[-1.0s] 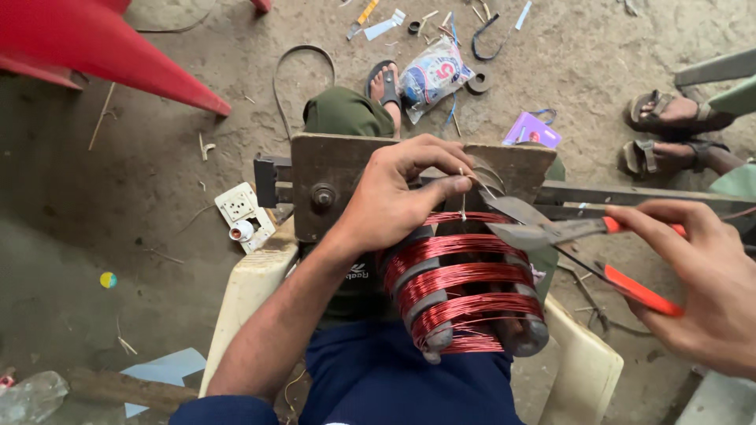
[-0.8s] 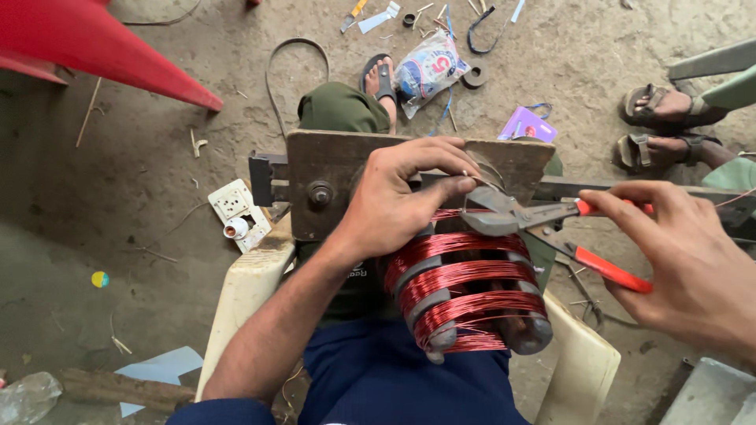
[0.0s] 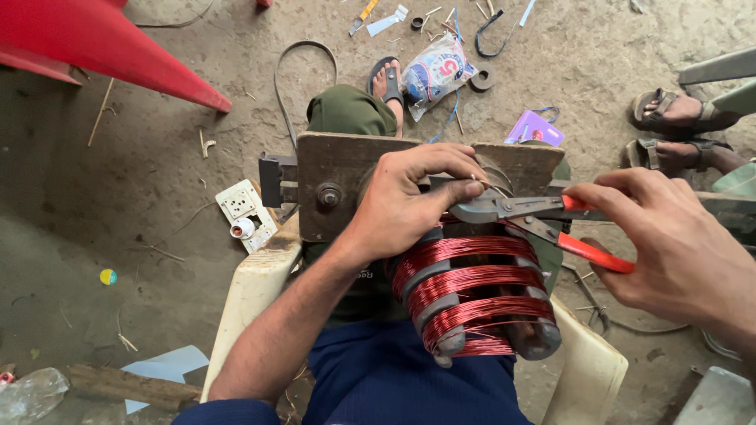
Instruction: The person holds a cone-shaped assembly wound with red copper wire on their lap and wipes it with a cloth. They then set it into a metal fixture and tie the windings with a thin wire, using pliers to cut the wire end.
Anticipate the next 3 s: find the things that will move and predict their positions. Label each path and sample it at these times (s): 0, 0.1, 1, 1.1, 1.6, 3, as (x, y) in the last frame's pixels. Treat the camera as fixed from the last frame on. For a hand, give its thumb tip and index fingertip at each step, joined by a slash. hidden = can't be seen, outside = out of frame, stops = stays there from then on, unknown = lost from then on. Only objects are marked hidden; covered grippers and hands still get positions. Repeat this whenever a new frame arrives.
orange-handled metal snips: (534, 217) (535, 220) (579, 223) (678, 257) (491, 368) (535, 333)
thin white tie wire: (496, 189) (495, 190) (486, 181) (498, 196) (502, 215) (471, 177)
left hand: (474, 190)/(480, 179) (472, 190)/(477, 180) (445, 154)/(453, 146) (447, 152)/(455, 145) (434, 176)/(439, 167) (416, 160)/(413, 141)
right hand: (604, 263)/(573, 193) (601, 262)/(577, 199) (637, 279)/(631, 205) (675, 316)/(672, 240) (484, 402)/(501, 330) (474, 184)/(477, 175)

